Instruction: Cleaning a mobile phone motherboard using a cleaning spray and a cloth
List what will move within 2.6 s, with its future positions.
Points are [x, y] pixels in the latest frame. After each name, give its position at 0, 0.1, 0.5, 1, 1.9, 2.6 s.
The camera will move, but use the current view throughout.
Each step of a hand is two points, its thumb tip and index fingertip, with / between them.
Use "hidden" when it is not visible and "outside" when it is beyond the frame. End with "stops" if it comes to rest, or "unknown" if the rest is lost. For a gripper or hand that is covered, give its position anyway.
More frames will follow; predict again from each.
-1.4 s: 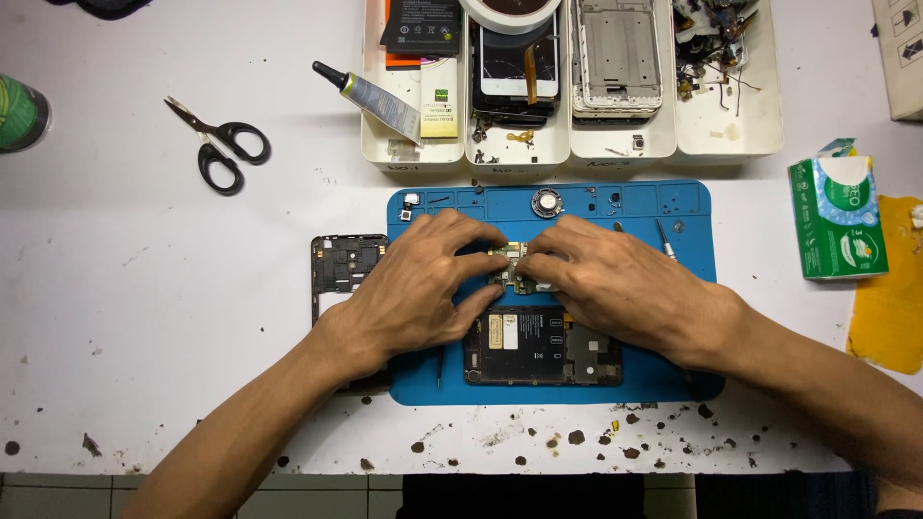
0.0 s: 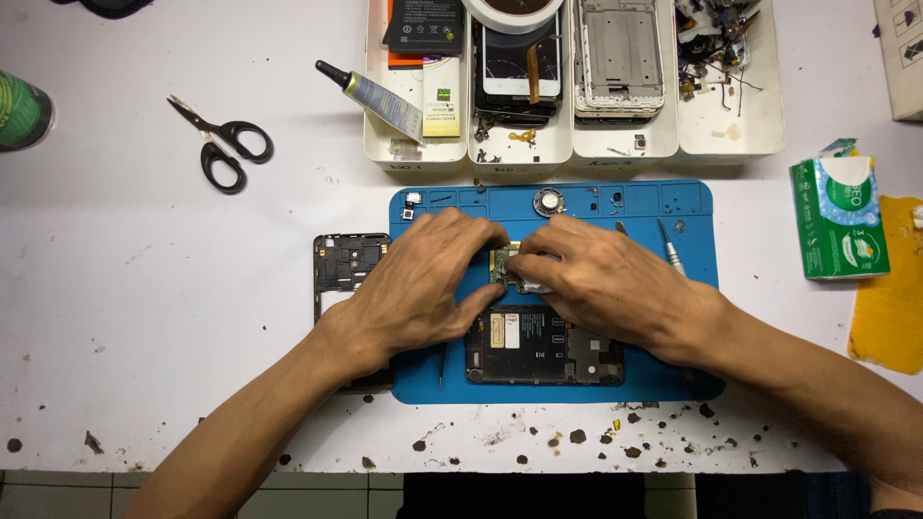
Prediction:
white cleaning cloth: [535, 285] [538, 286] [528, 285] hidden hidden [567, 251]
left hand: [495, 286]/[509, 236] [495, 286]/[508, 236] [494, 285]/[507, 238] [495, 284]/[508, 238] [497, 285]/[508, 242] [506, 290]/[515, 266]
right hand: [540, 276]/[523, 272] [545, 277]/[527, 274] [538, 270]/[522, 273] [541, 262]/[527, 273] [535, 258]/[526, 274] [562, 262]/[529, 242]

